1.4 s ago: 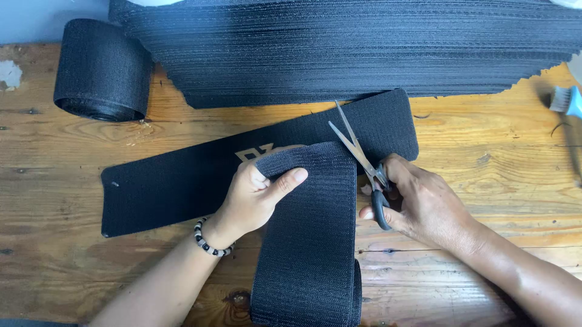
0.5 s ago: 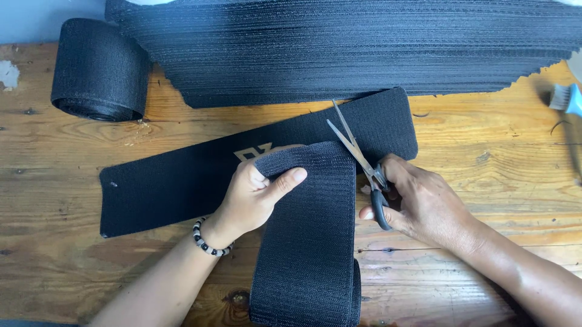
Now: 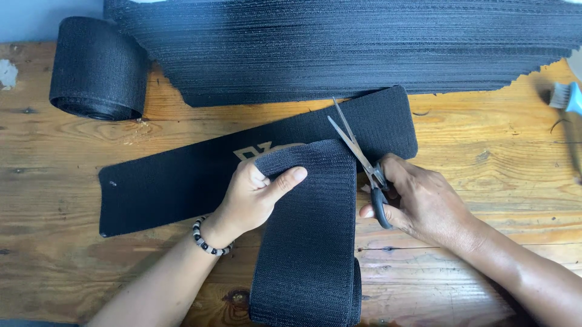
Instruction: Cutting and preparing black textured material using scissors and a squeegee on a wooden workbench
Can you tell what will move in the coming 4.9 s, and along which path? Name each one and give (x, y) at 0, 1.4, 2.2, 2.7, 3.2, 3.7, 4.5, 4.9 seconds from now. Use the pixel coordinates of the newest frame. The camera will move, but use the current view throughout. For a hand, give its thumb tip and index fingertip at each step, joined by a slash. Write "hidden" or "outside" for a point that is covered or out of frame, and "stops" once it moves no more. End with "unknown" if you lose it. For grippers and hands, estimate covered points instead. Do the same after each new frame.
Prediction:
black-handled scissors: (368, 167) (368, 168) (369, 168) (369, 169) (370, 167) (373, 168) (381, 167) (430, 133)
right hand: (362, 209)/(385, 188) (361, 212)/(386, 188) (363, 212)/(385, 187) (362, 211)/(385, 186) (363, 210)/(387, 187) (371, 212)/(402, 186) (382, 207)/(411, 189) (412, 175)/(414, 173)

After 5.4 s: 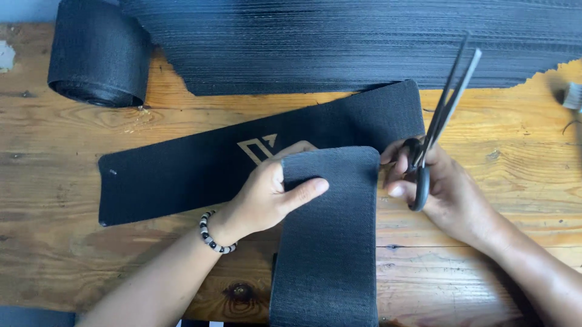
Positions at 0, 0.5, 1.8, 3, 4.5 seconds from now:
black-handled scissors: (427, 145) (416, 163) (386, 164) (367, 185) (364, 182)
plain black textured strip: (327, 245) (345, 249) (285, 260) (309, 255) (307, 254)
left hand: (324, 183)/(327, 175) (302, 197)/(349, 161) (313, 175)/(305, 157) (313, 177)/(317, 166) (320, 183)/(323, 170)
right hand: (389, 187)/(399, 174) (373, 191)/(385, 185) (376, 203)/(384, 189) (369, 224)/(386, 196) (376, 210)/(386, 194)

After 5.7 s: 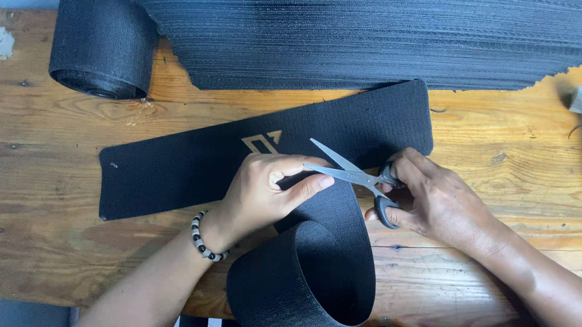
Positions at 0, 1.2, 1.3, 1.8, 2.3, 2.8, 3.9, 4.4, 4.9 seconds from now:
black-handled scissors: (367, 181) (368, 180) (368, 181) (372, 180) (397, 157) (378, 170) (411, 193) (454, 134) (406, 166)
plain black textured strip: (309, 251) (308, 250) (308, 250) (308, 250) (306, 247) (308, 245) (320, 236) (353, 246) (260, 163)
left hand: (327, 183)/(330, 170) (328, 183)/(331, 170) (328, 183)/(330, 170) (328, 182)/(331, 169) (326, 179)/(325, 168) (324, 177)/(325, 164) (311, 160)/(327, 127) (328, 237)/(355, 173) (192, 100)/(260, 117)
right hand: (376, 210)/(390, 190) (373, 213)/(394, 190) (373, 212)/(394, 190) (374, 210)/(394, 188) (394, 189)/(418, 169) (383, 204)/(401, 181) (408, 238)/(393, 218) (443, 178)/(420, 166) (399, 202)/(402, 196)

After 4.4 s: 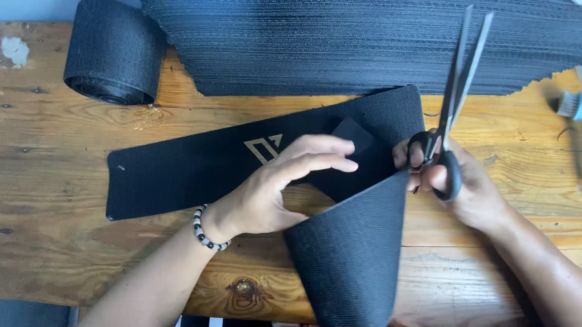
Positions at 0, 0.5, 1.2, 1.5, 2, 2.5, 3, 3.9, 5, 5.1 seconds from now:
black-handled scissors: (444, 134) (400, 166) (417, 163) (364, 241) (394, 188) (406, 147) (427, 133) (424, 185) (424, 156) (410, 158)
plain black textured strip: (350, 241) (261, 163) (320, 130) (299, 165) (254, 182) (210, 152) (316, 235) (302, 236) (300, 231) (298, 229)
black strip with gold logo: (267, 153) (267, 153) (267, 153) (252, 159) (248, 156) (259, 151) stops
left hand: (325, 228)/(350, 169) (199, 102)/(262, 118) (196, 120)/(280, 87) (255, 110)/(272, 90) (238, 137)/(256, 87) (197, 222)/(262, 157) (331, 204)/(337, 143) (335, 182)/(338, 182) (320, 167)/(323, 161) (320, 161)/(318, 158)
right hand: (434, 176)/(414, 166) (395, 201)/(397, 196) (409, 198)/(407, 186) (381, 261)/(384, 254) (401, 229)/(383, 202) (397, 177)/(400, 159) (408, 160)/(414, 153) (379, 186)/(397, 172) (374, 190)/(383, 174) (374, 187)/(378, 178)

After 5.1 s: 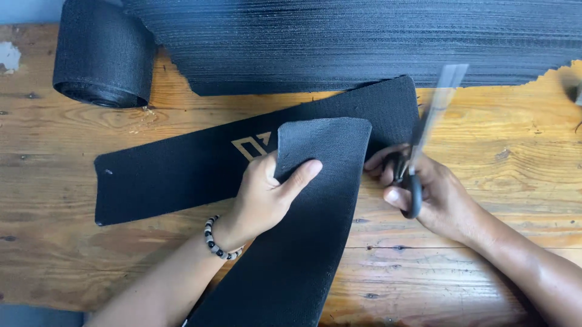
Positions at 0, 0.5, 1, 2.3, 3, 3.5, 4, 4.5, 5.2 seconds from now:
black-handled scissors: (415, 156) (396, 165) (382, 162) stops
left hand: (319, 163)/(317, 159) (306, 160)/(305, 144) (306, 161)/(306, 132) (309, 165)/(313, 140) (313, 169)/(314, 142) stops
right hand: (377, 187)/(381, 177) (379, 194)/(383, 182) (372, 200)/(390, 181) (376, 202)/(393, 182) (375, 202)/(395, 183) (374, 202)/(394, 183) (374, 202)/(390, 184) (374, 203)/(389, 184) (375, 202)/(394, 183)

